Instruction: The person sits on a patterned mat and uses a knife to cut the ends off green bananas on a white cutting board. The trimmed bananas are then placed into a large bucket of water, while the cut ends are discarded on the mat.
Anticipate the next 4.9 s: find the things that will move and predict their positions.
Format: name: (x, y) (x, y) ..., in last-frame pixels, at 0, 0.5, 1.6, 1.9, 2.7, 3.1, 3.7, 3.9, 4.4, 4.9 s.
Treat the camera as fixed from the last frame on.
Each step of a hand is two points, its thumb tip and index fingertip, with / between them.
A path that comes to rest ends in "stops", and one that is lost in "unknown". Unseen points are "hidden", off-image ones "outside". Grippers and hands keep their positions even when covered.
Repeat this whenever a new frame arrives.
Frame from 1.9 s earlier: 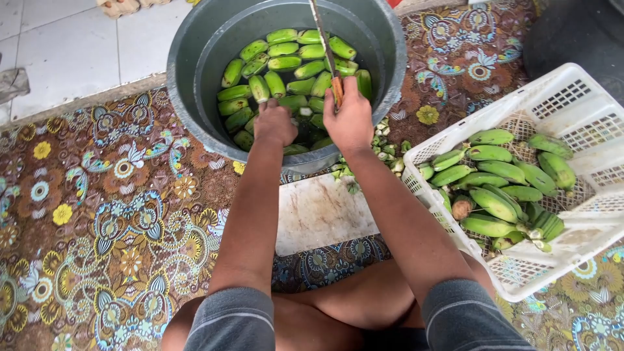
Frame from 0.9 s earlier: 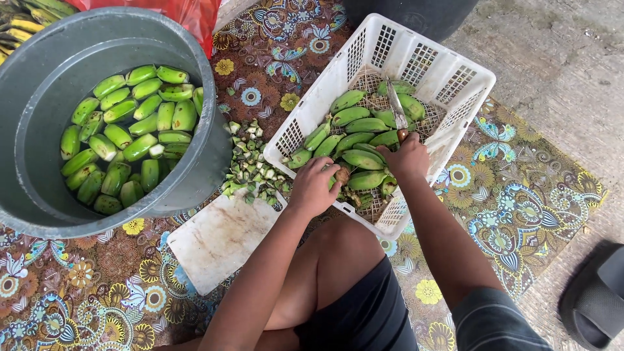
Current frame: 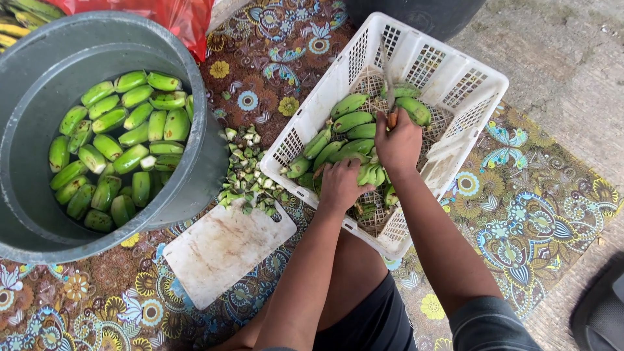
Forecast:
knife with wooden handle: (389, 90) (361, 107) (354, 120) (353, 122) (361, 126) (362, 118) (349, 116) (274, 190) (248, 207) (247, 214)
small green banana: hidden hidden hidden hidden hidden (349, 185) (212, 249) (200, 269) (203, 268) (209, 265)
bunch of green bananas: (364, 163) (352, 161) (354, 161) (352, 163) (355, 166) (350, 168) (353, 178) stops
left hand: (372, 185)/(357, 163) (371, 177)/(353, 167) (366, 179)/(361, 190) (367, 181)/(363, 191) (374, 187)/(371, 197) (377, 203)/(368, 204) (222, 263)/(207, 250) (202, 279)/(198, 261) (204, 276)/(200, 263) (213, 275)/(207, 262)
right hand: (379, 114)/(390, 130) (372, 135)/(381, 139) (375, 142)/(382, 146) (375, 143)/(382, 147) (379, 149)/(387, 155) (375, 142)/(384, 149) (360, 137)/(371, 139) (276, 209)/(286, 191) (250, 219)/(269, 212) (252, 236)/(267, 224)

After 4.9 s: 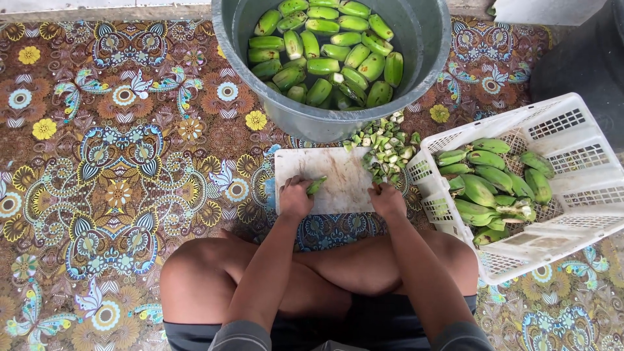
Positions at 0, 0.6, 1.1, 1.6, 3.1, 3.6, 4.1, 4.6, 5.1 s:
knife with wooden handle: (373, 171) (366, 172) (334, 179) (322, 185) (324, 186) (324, 191) (321, 190) (318, 194) (317, 189)
right hand: (369, 189)/(379, 189) (367, 187)/(370, 189) (338, 199)/(339, 207) (326, 211)/(330, 215) (329, 206)/(329, 214) (329, 207)/(329, 219) (325, 205)/(325, 217) (321, 210)/(323, 221) (321, 205)/(323, 214)

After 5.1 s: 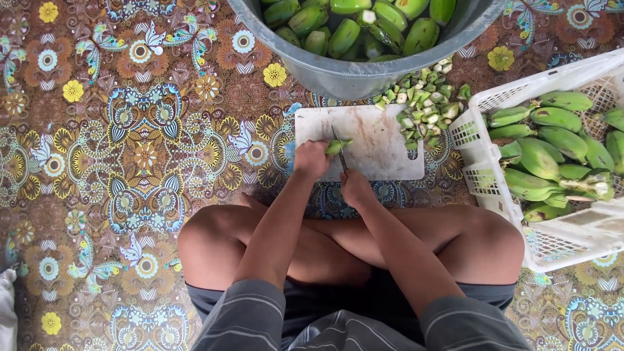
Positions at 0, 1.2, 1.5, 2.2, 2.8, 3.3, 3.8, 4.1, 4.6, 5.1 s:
knife with wooden handle: (340, 153) (346, 140) (346, 142) (345, 141) (346, 145) (346, 142) (345, 144) (343, 146) (348, 152) (367, 136)
small green banana: (332, 147) (335, 142) (334, 142) (333, 141) (334, 142) (334, 141) (333, 142) (332, 141) (331, 141) (327, 125)
left hand: (329, 158)/(327, 144) (332, 152)/(332, 136) (332, 152)/(329, 137) (330, 151)/(329, 134) (329, 152)/(329, 137) (329, 153)/(329, 137) (329, 154)/(329, 139) (329, 153)/(328, 138) (327, 154)/(324, 138) (331, 135)/(322, 116)
right hand: (343, 172)/(346, 180) (354, 167)/(356, 167) (352, 169)/(357, 169) (351, 170)/(354, 172) (351, 169)/(353, 175) (351, 167)/(355, 174) (352, 165)/(354, 173) (349, 169)/(353, 176) (355, 173)/(361, 175) (358, 155)/(365, 161)

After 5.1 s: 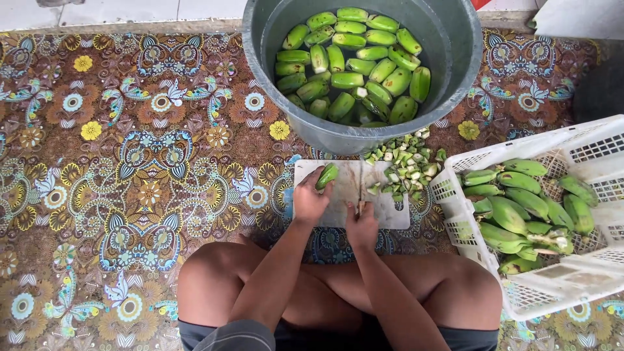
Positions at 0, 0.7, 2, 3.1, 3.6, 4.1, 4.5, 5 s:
knife with wooden handle: (361, 188) (405, 29) (383, 39) (480, 72) (597, 207) (581, 193) (588, 197) (594, 198)
left hand: (330, 185)/(323, 169) (334, 99)/(333, 92) (323, 85)/(322, 88) (358, 69)/(347, 75) (492, 184)/(496, 184) (518, 258)/(514, 234) (517, 254)/(514, 233) (521, 248)/(518, 225)
right hand: (353, 204)/(359, 210) (394, 75)/(403, 72) (387, 80)/(393, 78) (468, 103)/(478, 110) (572, 228)/(570, 242) (555, 221)/(564, 232) (568, 223)/(574, 235) (568, 224)/(576, 236)

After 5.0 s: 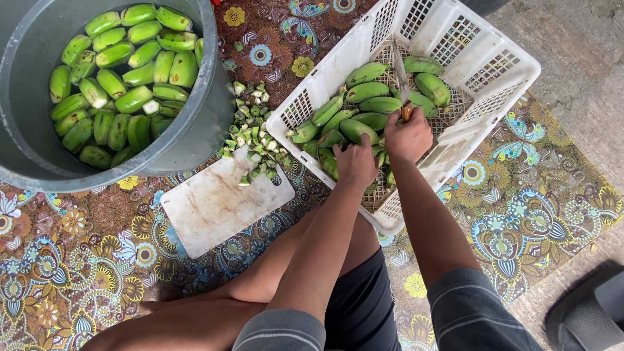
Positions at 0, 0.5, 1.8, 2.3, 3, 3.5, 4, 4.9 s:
knife with wooden handle: (402, 78) (404, 80) (384, 93) (383, 92) (274, 166) (273, 168) (223, 206) (220, 208)
small green banana: hidden hidden hidden (367, 161) (189, 230) (203, 223) (209, 218) (212, 211)
left hand: (376, 159)/(365, 138) (382, 157)/(365, 145) (371, 165)/(369, 169) (374, 170)/(359, 174) (196, 238)/(187, 223) (205, 233)/(200, 218) (208, 232)/(204, 216) (211, 220)/(206, 206)
right hand: (397, 114)/(407, 121) (401, 117)/(408, 123) (390, 129)/(402, 128) (390, 127)/(398, 128) (282, 195)/(291, 182) (274, 184)/(290, 181) (231, 226)/(245, 219) (233, 230)/(239, 232)

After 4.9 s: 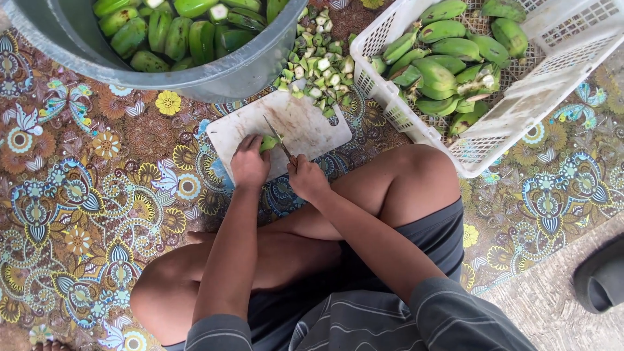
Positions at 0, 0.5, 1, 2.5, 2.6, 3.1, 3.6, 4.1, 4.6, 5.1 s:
knife with wooden handle: (280, 140) (279, 137) (275, 143) (270, 141) stops
small green banana: (267, 143) (266, 143) (265, 143) (258, 140) stops
right hand: (293, 163)/(297, 167) (288, 163)/(293, 167) (287, 167)/(291, 172) (282, 166)/(287, 169) (281, 165)/(286, 168) (277, 165)/(283, 167) (277, 169)/(284, 170) (276, 162)/(282, 167) stops

